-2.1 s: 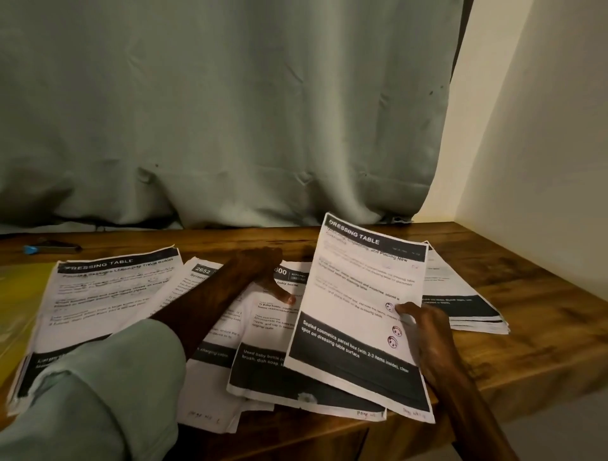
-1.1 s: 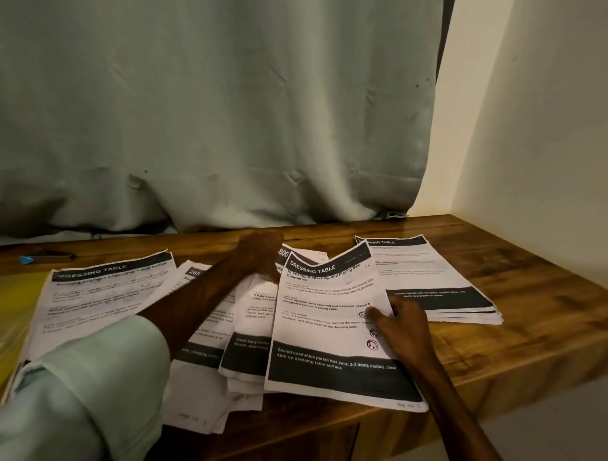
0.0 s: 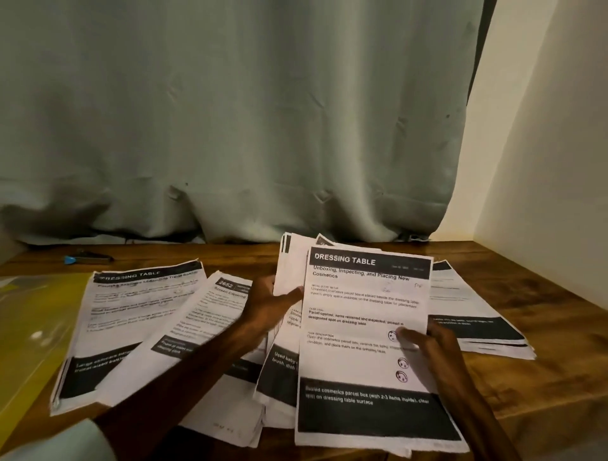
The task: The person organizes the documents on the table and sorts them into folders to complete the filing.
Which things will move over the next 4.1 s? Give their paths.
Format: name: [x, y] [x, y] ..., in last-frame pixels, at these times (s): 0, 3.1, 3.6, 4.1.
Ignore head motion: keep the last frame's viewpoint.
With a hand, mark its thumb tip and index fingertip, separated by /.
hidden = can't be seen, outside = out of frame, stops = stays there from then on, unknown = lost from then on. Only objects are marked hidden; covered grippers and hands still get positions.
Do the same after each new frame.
paper stack headed 3800 Kitchen: [288, 328] hidden hidden [336, 319]

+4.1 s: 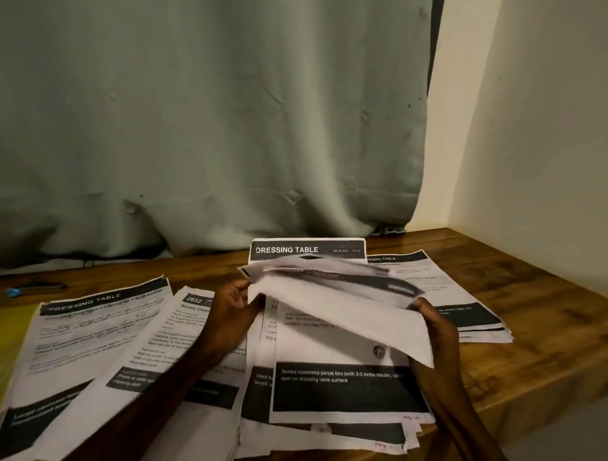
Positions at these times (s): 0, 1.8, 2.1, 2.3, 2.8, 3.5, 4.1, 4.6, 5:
printed sheet about unboxing cosmetics: [342, 342] [429, 254] [433, 241] [435, 233] [436, 197] [378, 238] [407, 342] hidden hidden
paper stack headed 3800 Kitchen: [309, 328] [329, 372] [329, 369] [330, 369] [328, 365] [325, 354] [321, 336] [312, 330] [346, 245]
left hand: [270, 297]/[273, 285] [283, 307]/[285, 302] [281, 301]/[283, 296] [284, 299]/[284, 296] [289, 301]/[286, 293] [272, 292]/[278, 289] [262, 280]/[266, 272] [258, 262]/[258, 255] [286, 178]/[278, 166]
right hand: [384, 326]/[390, 302] [449, 281]/[461, 277] unknown

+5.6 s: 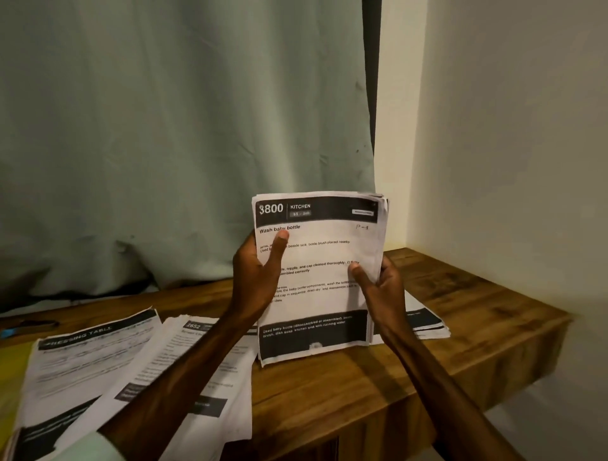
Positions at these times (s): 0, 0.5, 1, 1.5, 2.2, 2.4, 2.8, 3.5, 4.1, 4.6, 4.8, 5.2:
paper stack headed 3800 Kitchen: [317, 276] [314, 291] [316, 292] [320, 292] [304, 293] [300, 306] [295, 321] [301, 319] stops
paper stack headed 2652 Bedroom: [181, 385] [181, 385] [181, 385] [181, 385] [181, 385] [181, 385] [152, 400] [135, 400] [83, 356] [158, 290] [167, 315] [175, 309]
left hand: [282, 235]/[282, 234] [272, 198]/[272, 217] [273, 197]/[272, 212] [289, 281]/[287, 278] [278, 288]/[277, 283] [274, 308]/[271, 302] [227, 329]/[216, 326] [178, 357]/[157, 342] [118, 297]/[116, 298] [161, 270]/[164, 272] [170, 292]/[170, 293] [164, 302]/[172, 304]
right hand: [353, 266]/[364, 256] [345, 248]/[361, 235] [346, 228]/[355, 207] [351, 251]/[372, 222] [331, 296]/[341, 283] [323, 304]/[339, 290] [314, 319]/[322, 291] [218, 376]/[232, 357] [204, 327]/[210, 314] [257, 278]/[260, 267] [252, 298]/[260, 287] [239, 306]/[251, 292]

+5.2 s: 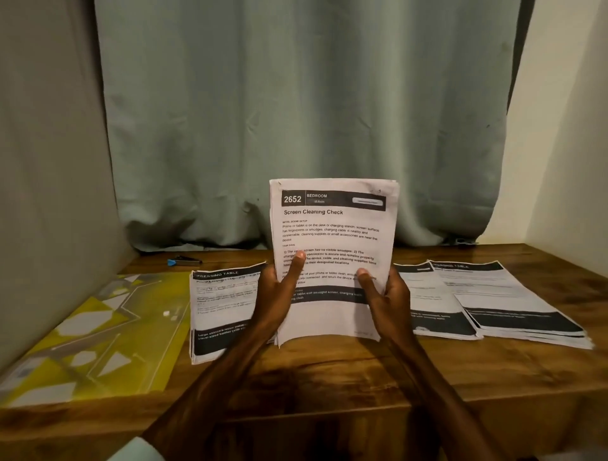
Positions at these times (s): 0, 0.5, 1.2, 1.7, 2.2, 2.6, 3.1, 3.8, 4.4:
paper stack headed 2652 Bedroom: [332, 259] [382, 286] [411, 319] stops
Dressing Table paper stack about skincare lotion: [226, 307] [226, 307] [244, 308] [231, 304] [227, 284] [245, 199] [256, 249] [266, 281] [264, 286]
left hand: [302, 254]/[304, 258] [351, 285]/[352, 280] [245, 312]/[217, 287] [239, 314]/[217, 299] [238, 306]/[189, 270] [240, 201]/[241, 199] [244, 245]/[250, 248] [251, 272]/[255, 268] [250, 210]/[252, 204]
right hand: [362, 270]/[370, 260] [412, 279]/[412, 277] [278, 294]/[293, 287] [270, 304]/[282, 291] [265, 275]/[264, 269] [306, 220]/[309, 211] [304, 269]/[310, 259] [314, 242]/[313, 235] [307, 237]/[308, 227]

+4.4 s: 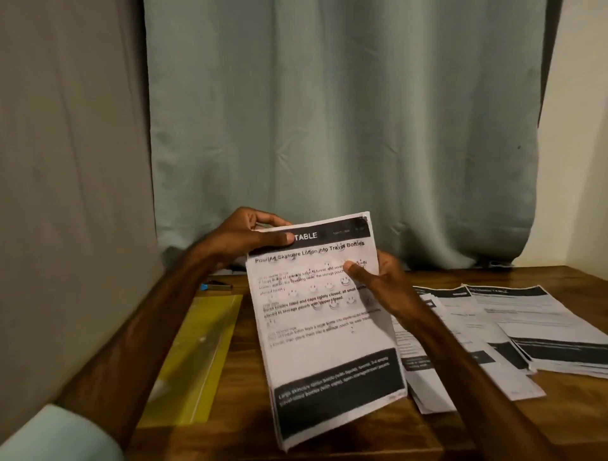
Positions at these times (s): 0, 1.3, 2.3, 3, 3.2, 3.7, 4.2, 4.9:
Dressing Table paper stack about skincare lotion: [325, 318] [319, 314] [309, 353] [306, 357] [305, 357] [306, 362] [310, 358] [318, 347]
left hand: [292, 239]/[292, 231] [273, 316]/[272, 309] [271, 325]/[275, 314] [286, 298]/[287, 297] [291, 293]/[294, 291] [292, 296]/[295, 291] [292, 299]/[292, 300] [268, 305]/[267, 300]
right hand: [347, 264]/[347, 254] [367, 317]/[379, 306] [349, 324]/[351, 296] [298, 300]/[292, 298] [298, 304]/[293, 305] [296, 306]/[290, 306] [304, 298]/[298, 301] [325, 283]/[321, 287]

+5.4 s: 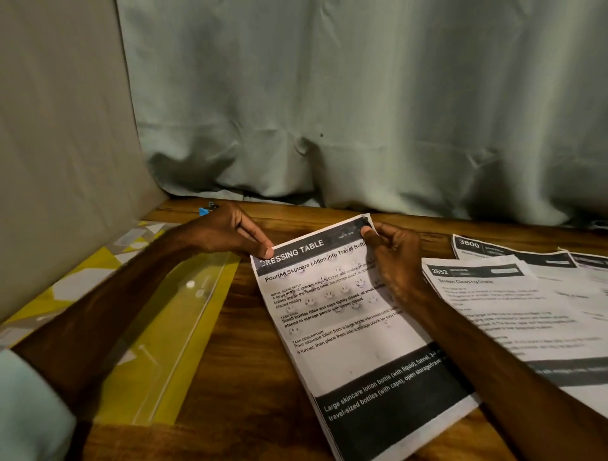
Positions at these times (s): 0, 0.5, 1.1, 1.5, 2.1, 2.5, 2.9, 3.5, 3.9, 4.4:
Dressing Table paper stack about skincare lotion: [351, 328] [326, 343] [317, 344] [309, 336] [289, 322] [316, 331] [323, 339] [322, 337] stops
small metal stapler with blue tips: [211, 209] [211, 209] [211, 209] [211, 209] [221, 214] [315, 196] [345, 231] [340, 241] [340, 239] [325, 237]
left hand: [271, 252]/[273, 247] [301, 251]/[301, 251] [287, 257]/[286, 255] [287, 263]/[286, 258] [285, 255]/[284, 256] [292, 261]/[288, 262] [296, 258]/[296, 261] [298, 254]/[299, 254] [298, 251]/[300, 251] [297, 248]/[300, 246]
right hand: [366, 228]/[357, 232] [328, 240]/[318, 243] [285, 220]/[284, 204] [238, 217]/[238, 206] [224, 220]/[236, 218] [317, 205]/[306, 203] [318, 240]/[335, 248] [316, 254]/[317, 255] [335, 210]/[320, 235] [324, 243]/[314, 235]

